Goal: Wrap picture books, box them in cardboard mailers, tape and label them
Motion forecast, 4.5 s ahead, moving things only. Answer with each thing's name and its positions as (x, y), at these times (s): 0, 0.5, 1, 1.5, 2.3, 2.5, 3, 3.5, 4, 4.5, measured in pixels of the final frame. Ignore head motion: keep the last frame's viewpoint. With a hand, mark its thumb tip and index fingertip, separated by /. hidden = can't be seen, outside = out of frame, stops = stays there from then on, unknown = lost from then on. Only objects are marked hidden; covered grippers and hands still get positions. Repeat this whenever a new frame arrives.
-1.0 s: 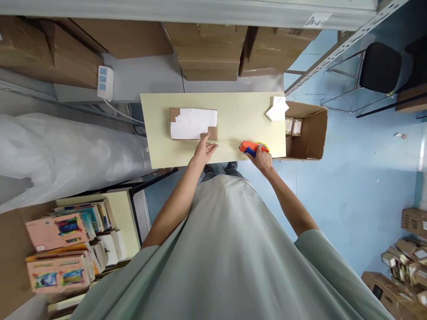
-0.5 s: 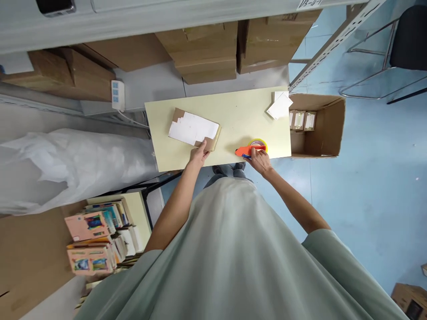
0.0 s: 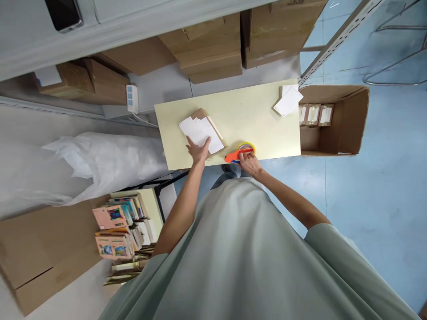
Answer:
small cardboard mailer with white patches: (201, 130) (202, 130) (203, 132) (206, 139) (195, 144) (197, 145) (195, 144) (200, 145) (202, 144) (203, 134)
orange and blue tape dispenser: (240, 154) (245, 157) (259, 144) (233, 142) (225, 158) (246, 148) (237, 140) (231, 152) (250, 143) (233, 144)
right hand: (235, 163)/(239, 154) (240, 166)/(245, 158) (252, 154)/(257, 145) (233, 149)/(233, 141) (227, 163)/(226, 159) (242, 158)/(245, 150) (234, 148)/(237, 141) (234, 156)/(232, 154) (249, 149)/(249, 144) (235, 150)/(234, 146)

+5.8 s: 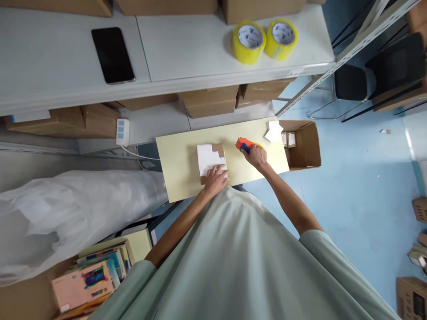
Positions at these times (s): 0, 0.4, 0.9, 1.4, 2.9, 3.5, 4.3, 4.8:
orange and blue tape dispenser: (248, 147) (233, 111) (191, 31) (196, 43) (200, 52) stops
left hand: (227, 178)/(230, 172) (213, 136)/(219, 125) (172, 88)/(177, 67) (133, 72)/(133, 51) (223, 148)/(220, 145) (197, 155)/(197, 152) (202, 165)/(194, 156) (203, 168)/(194, 158)
right hand: (242, 148)/(251, 149) (229, 119)/(241, 115) (187, 41)/(201, 35) (198, 57)/(204, 43) (230, 177)/(221, 181) (234, 166)/(230, 169) (224, 164)/(232, 151) (217, 172)/(220, 157)

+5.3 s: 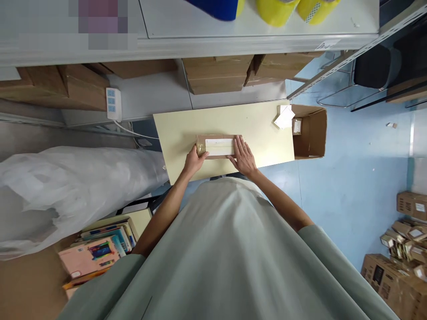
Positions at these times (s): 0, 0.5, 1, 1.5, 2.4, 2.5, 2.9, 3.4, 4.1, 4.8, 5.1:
small cardboard mailer with white patches: (219, 147) (218, 146) (219, 148) (226, 141) (232, 140) (232, 139) (234, 137) (239, 135) stops
left hand: (207, 153)/(203, 148) (210, 154)/(209, 145) (210, 149)/(208, 150) (211, 157)/(207, 142) (223, 146)/(218, 145) (224, 142)/(215, 140) (230, 136)/(216, 127) (267, 131)/(262, 119) (275, 132)/(273, 126) (273, 134)/(271, 129) (273, 134)/(271, 129)
right hand: (226, 155)/(232, 139) (229, 153)/(234, 138) (234, 145)/(243, 154) (240, 156)/(242, 148) (267, 143)/(263, 140) (276, 138)/(271, 135) (279, 130)/(276, 125) (279, 128)/(273, 126) (281, 123)/(280, 127) (282, 126)/(277, 128) (278, 127)/(276, 128)

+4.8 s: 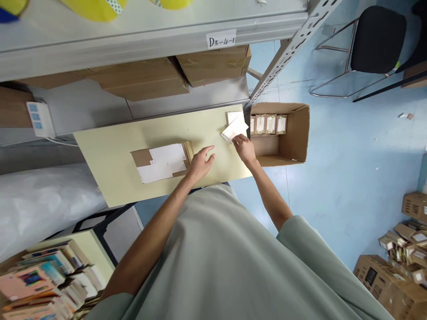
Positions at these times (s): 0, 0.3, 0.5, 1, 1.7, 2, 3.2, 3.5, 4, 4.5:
white shipping label: (234, 130) (234, 130) (234, 132) (234, 130) (232, 130) (232, 131) (221, 131) (216, 131) (223, 132) (229, 144)
left hand: (214, 155)/(215, 147) (214, 155)/(216, 147) (214, 155)/(216, 148) (213, 157)/(215, 150) (212, 149)/(216, 148) (222, 130)/(221, 142) (211, 127)/(210, 130) (209, 128)/(208, 130) (217, 131)/(217, 134) (221, 147)/(221, 149)
right hand: (233, 140)/(230, 142) (230, 142)/(231, 142) (241, 130)/(246, 123) (246, 126)/(245, 129) (243, 126)/(243, 131) (228, 141)/(227, 145) (238, 132)/(235, 129) (228, 119)/(229, 130) (233, 118)/(235, 129) (231, 130)/(235, 133)

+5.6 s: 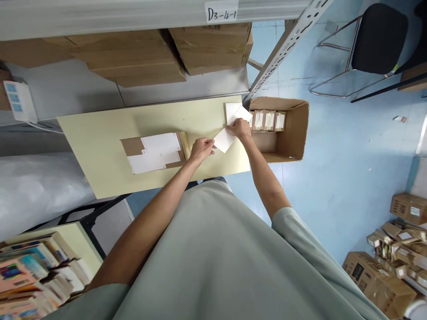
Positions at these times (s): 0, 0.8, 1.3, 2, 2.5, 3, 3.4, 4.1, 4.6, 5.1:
white shipping label: (224, 140) (225, 141) (227, 141) (225, 142) (227, 145) (199, 159) (163, 172) (42, 191) (9, 196) (20, 223)
left hand: (215, 142)/(215, 146) (215, 145)/(216, 150) (218, 147)/(219, 153) (225, 150)/(221, 155) (227, 154)/(223, 160) (194, 174)/(192, 173) (153, 190)/(155, 187) (13, 228)/(43, 215) outside/(30, 211) outside/(18, 196)
right hand: (226, 127)/(232, 128) (226, 126)/(232, 128) (229, 125)/(232, 129) (232, 129)/(231, 130) (232, 129)/(231, 129) (231, 128)/(231, 130) (176, 164)/(192, 164) (48, 198)/(109, 193) outside/(68, 204) (3, 234)/(55, 217)

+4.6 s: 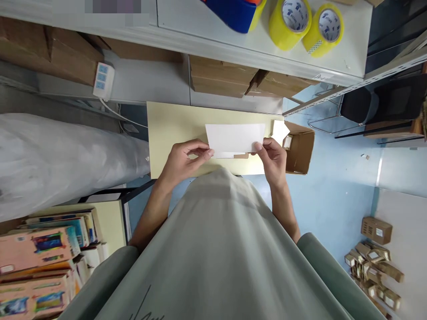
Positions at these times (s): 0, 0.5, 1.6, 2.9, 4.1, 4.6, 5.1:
white shipping label: (235, 139) (234, 155) (248, 160) (221, 162) (205, 146) (203, 145) (214, 150)
left hand: (216, 152)/(211, 155) (207, 148)/(210, 143) (220, 168)/(216, 176) (222, 174)/(220, 176) unknown
right hand: (255, 143)/(255, 150) (259, 152)/(255, 154) (274, 156)/(267, 157) (226, 168)/(225, 173) (209, 153)/(214, 161) (212, 151)/(217, 159) (224, 154)/(225, 161)

